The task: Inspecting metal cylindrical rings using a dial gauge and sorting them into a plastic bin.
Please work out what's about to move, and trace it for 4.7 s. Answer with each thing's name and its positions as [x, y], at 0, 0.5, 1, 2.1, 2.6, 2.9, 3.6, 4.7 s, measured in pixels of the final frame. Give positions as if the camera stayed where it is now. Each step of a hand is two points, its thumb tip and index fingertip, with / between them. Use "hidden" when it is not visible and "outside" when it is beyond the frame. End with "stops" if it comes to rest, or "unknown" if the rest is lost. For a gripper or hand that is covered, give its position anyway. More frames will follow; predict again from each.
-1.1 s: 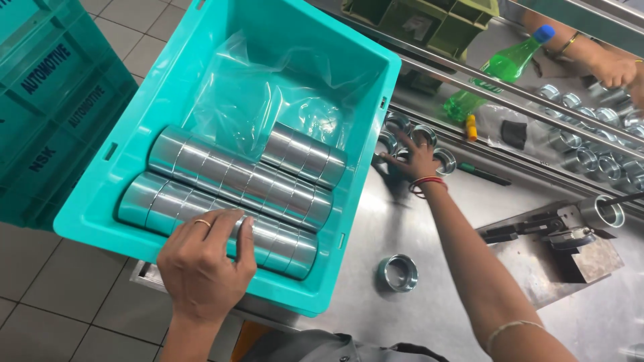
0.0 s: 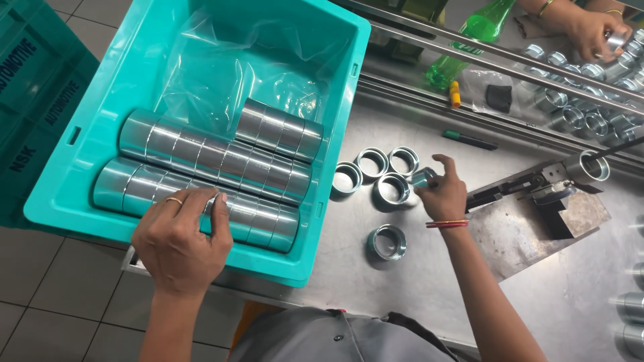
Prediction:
teal plastic bin: [216, 136] [214, 142] [192, 142] [207, 135] [215, 139] [214, 134] [212, 142] [206, 141]
shiny metal ring: [424, 180] [391, 187] [328, 67] [237, 112] stops
shiny metal ring: [391, 190] [391, 190] [298, 82] [216, 106] stops
shiny metal ring: [402, 161] [402, 161] [402, 161] [404, 164] [390, 157] [364, 165] [388, 70] [381, 110]
shiny metal ring: [371, 163] [371, 163] [371, 163] [371, 163] [371, 163] [379, 154] [372, 87] [201, 99]
shiny metal ring: [345, 179] [345, 179] [345, 179] [345, 179] [345, 179] [345, 179] [335, 103] [177, 91]
right hand: [415, 190]/[431, 158] [393, 201]/[393, 159] [324, 110]/[280, 27] [406, 175]/[401, 154] [385, 172]/[395, 133] [366, 184]/[361, 138] [379, 118]/[343, 37] [342, 121]/[332, 116]

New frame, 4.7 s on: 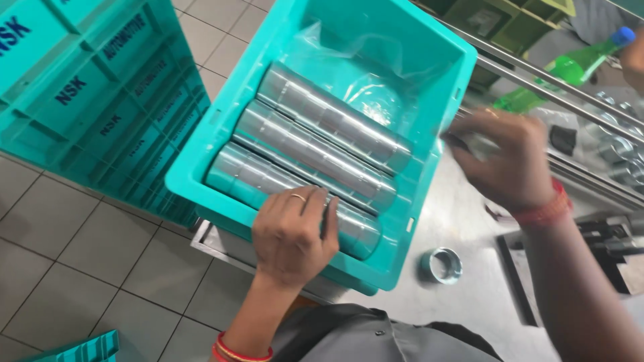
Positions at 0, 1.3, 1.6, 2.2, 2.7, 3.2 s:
teal plastic bin: [327, 141] [348, 138] [340, 130] [328, 124] [327, 125] [352, 129]
shiny metal ring: [473, 144] [432, 215] [515, 175] [404, 126] [413, 124] [413, 124]
shiny metal ring: [443, 265] [424, 223] [497, 179] [389, 118] [396, 115] [396, 115]
left hand: [335, 201]/[323, 194] [343, 200]/[333, 197] [340, 199]/[330, 195] [344, 202]/[331, 193] [346, 205]/[331, 198] [365, 220]/[351, 210]
right hand: [449, 148]/[441, 142] [429, 235]/[436, 194] [511, 207]/[511, 141] [418, 115]/[387, 118] [428, 141]/[433, 138] [445, 153]/[435, 160]

